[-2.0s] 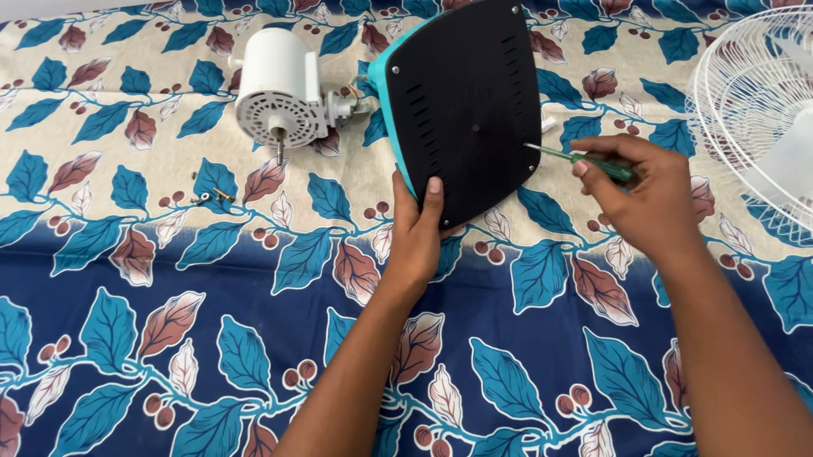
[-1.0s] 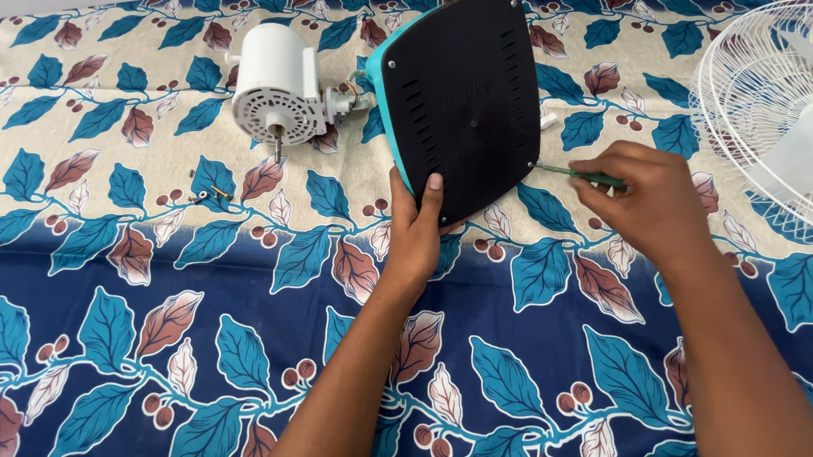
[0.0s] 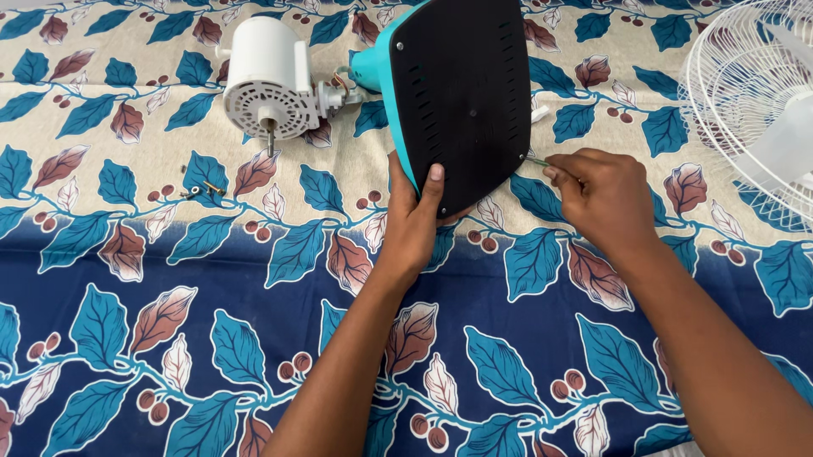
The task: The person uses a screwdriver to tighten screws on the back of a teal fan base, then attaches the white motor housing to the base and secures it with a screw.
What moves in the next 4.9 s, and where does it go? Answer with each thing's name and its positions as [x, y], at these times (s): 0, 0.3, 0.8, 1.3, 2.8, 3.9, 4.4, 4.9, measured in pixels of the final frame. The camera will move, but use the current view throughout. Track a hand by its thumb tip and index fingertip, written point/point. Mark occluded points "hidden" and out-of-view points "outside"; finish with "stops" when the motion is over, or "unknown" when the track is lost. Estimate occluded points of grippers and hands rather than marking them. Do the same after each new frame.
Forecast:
teal fan base with black underside: [450, 96] [450, 98] [447, 95] [448, 96] [459, 98] [454, 114] stops
green-handled screwdriver: [556, 168] [565, 172] [563, 170] [490, 224] [510, 215] [590, 176] stops
left hand: [436, 163]/[417, 139] [437, 164]/[417, 139] [434, 163]/[418, 140] [436, 166]/[429, 153] [440, 166]/[416, 148] [364, 173]/[375, 165] [383, 188]/[403, 180] [382, 197]/[384, 189]
right hand: [551, 173]/[547, 164] [553, 170]/[547, 167] [551, 165]/[548, 169] [485, 234]/[480, 216] [501, 217]/[496, 210] [556, 163]/[554, 179] [595, 160]/[573, 182] [610, 168]/[609, 176]

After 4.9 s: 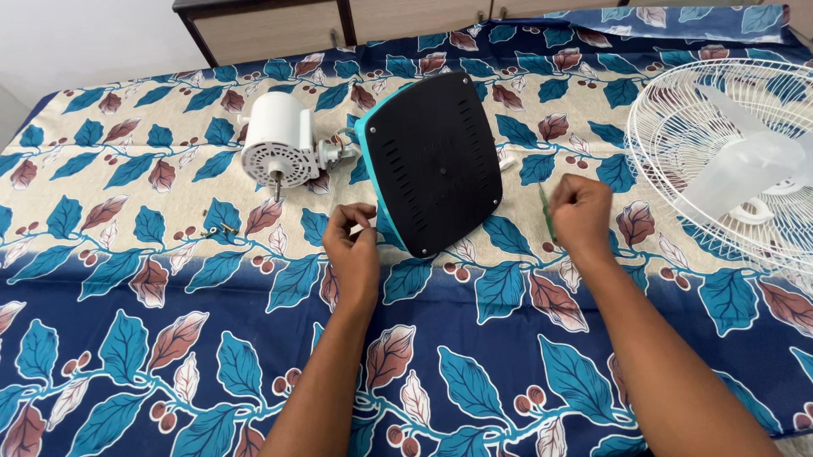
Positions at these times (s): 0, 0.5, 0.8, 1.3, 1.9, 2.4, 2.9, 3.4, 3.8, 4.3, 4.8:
green-handled screwdriver: [547, 213] [548, 200] [552, 190] [555, 196] [560, 204] stops
left hand: [368, 229]/[369, 222] [369, 242]/[366, 243] [370, 223]/[375, 212] [369, 203]/[378, 190] [384, 202]/[365, 177] [394, 201]/[384, 179] [393, 198]/[384, 176] [392, 200]/[384, 180] [406, 206]/[390, 181] [410, 211]/[407, 182] [413, 216]/[411, 199]
right hand: [563, 203]/[562, 210] [543, 202]/[549, 193] [550, 195]/[549, 183] [522, 193]/[524, 179] [497, 211]/[510, 163] [484, 219]/[499, 163] [481, 219]/[496, 164] [483, 221]/[500, 162] [448, 263]/[496, 159] [447, 259]/[494, 163] [404, 251]/[434, 153]

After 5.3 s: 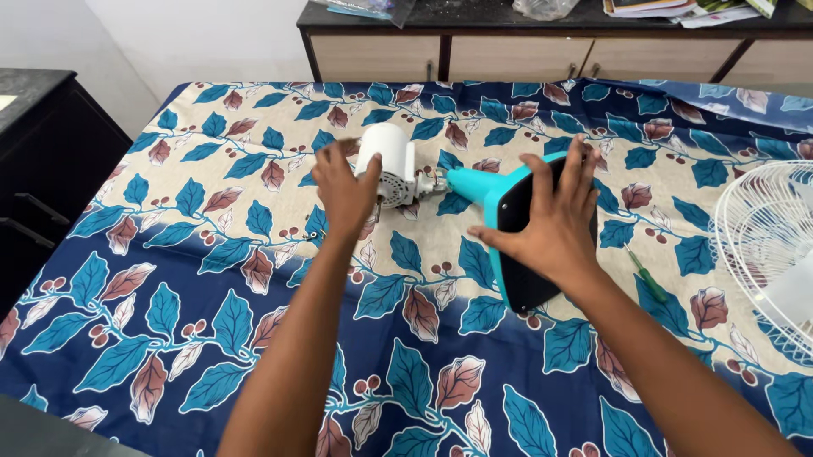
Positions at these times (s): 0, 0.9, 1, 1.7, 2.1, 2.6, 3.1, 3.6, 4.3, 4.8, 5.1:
teal fan base with black underside: [523, 218] [538, 196] [560, 180] [563, 178] [532, 204] [488, 249] [503, 247] stops
white fan motor housing: [385, 164] [371, 171] [365, 176] [352, 180] [314, 115] outside outside outside [524, 10] [543, 35] [578, 39]
left hand: [377, 163]/[351, 145] [385, 201]/[345, 174] [385, 208]/[338, 177] [369, 206]/[329, 184] [338, 158]/[294, 130] [410, 24]/outside [541, 40]/outside [521, 56]/outside [489, 89]/outside [494, 107]/outside [516, 115]/outside
right hand: [474, 237]/[524, 156] [522, 197]/[510, 154] [489, 204]/[479, 182] [477, 175]/[471, 130] [481, 153]/[486, 90] [464, 205]/[492, 161] [517, 142]/[520, 126] [542, 114]/[549, 111] [530, 160]/[519, 143] [525, 173]/[514, 132] [530, 135]/[537, 106]

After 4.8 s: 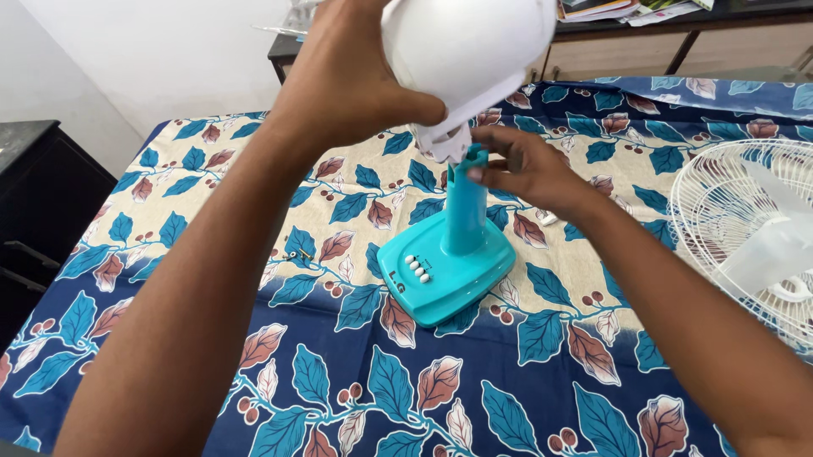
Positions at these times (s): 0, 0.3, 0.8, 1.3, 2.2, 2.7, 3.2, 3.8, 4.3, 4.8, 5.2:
white fan motor housing: [465, 51] [498, 52] [503, 48] [503, 55] [513, 56] [532, 55] [547, 52] [537, 54] [546, 57] [541, 57] [536, 59]
left hand: [426, 118]/outside [447, 124]/[448, 6] [462, 108]/[454, 17] [458, 120]/[457, 14] [464, 121]/[471, 11] [476, 123]/[494, 12] [482, 124]/[505, 20] [477, 127]/[494, 9] [481, 127]/[498, 12] [475, 125]/[486, 15] [469, 130]/[480, 21]
right hand: [473, 175]/[461, 138] [475, 140]/[479, 112] [473, 140]/[481, 125] [475, 149]/[474, 126] [472, 148]/[481, 122] [478, 146]/[483, 122] [479, 143]/[484, 119] [481, 149]/[485, 127] [487, 148]/[489, 125] [480, 154]/[488, 130] [480, 156]/[488, 122]

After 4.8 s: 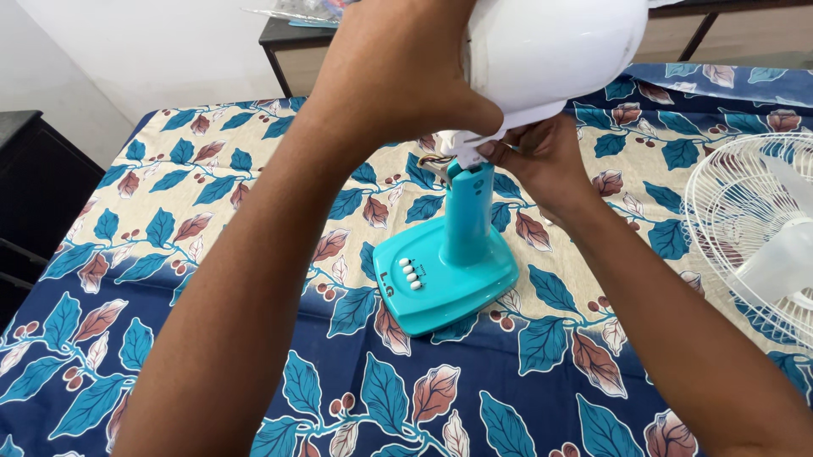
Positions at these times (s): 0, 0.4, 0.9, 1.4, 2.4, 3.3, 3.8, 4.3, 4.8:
teal fan base with black underside: [457, 256] [457, 256] [457, 256] [457, 256] [457, 256] [455, 251] [455, 256] [454, 244] [533, 266]
white fan motor housing: [551, 46] [546, 48] [545, 49] [533, 64] [530, 73] [520, 78] [527, 82] [518, 58] [352, 74]
left hand: [477, 122]/outside [469, 127]/[483, 4] [475, 124]/outside [465, 139]/outside [466, 142]/outside [462, 155]/[489, 12] [471, 148]/[499, 10] [461, 127]/[468, 4] [366, 163]/[282, 23]
right hand: [482, 150]/[491, 124] [482, 153]/[491, 117] [486, 150]/[492, 121] [483, 160]/[496, 107] [482, 170]/[487, 122] [442, 238]/[478, 184] [443, 240]/[476, 185] [438, 236]/[492, 180] [497, 243]/[502, 153]

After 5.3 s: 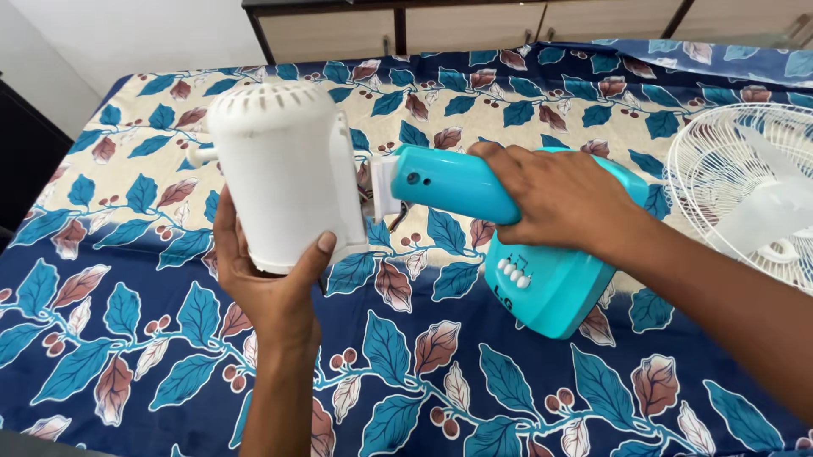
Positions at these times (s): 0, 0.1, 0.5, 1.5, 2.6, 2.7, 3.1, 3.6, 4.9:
teal fan base with black underside: [546, 228] [546, 228] [534, 225] [534, 213] stops
white fan motor housing: [286, 178] [287, 184] [282, 188] [276, 193] [281, 180] stops
screw with white knob: hidden hidden hidden hidden [416, 163] [407, 166] [401, 175] [398, 180] [424, 156]
left hand: [330, 238]/[238, 182] [329, 241]/[240, 188] [324, 237]/[242, 194] [309, 230]/[240, 204] [318, 227]/[239, 188] [319, 226]/[240, 188] [321, 225]/[241, 185] [324, 223]/[243, 176] [322, 225]/[238, 183]
right hand: [504, 241]/[474, 146] [501, 242]/[469, 148] [496, 239]/[456, 142] [540, 178]/[526, 171] [422, 178]/[413, 155] [415, 176]/[406, 158] [411, 182]/[400, 170] [406, 192]/[397, 179] [440, 169]/[424, 138]

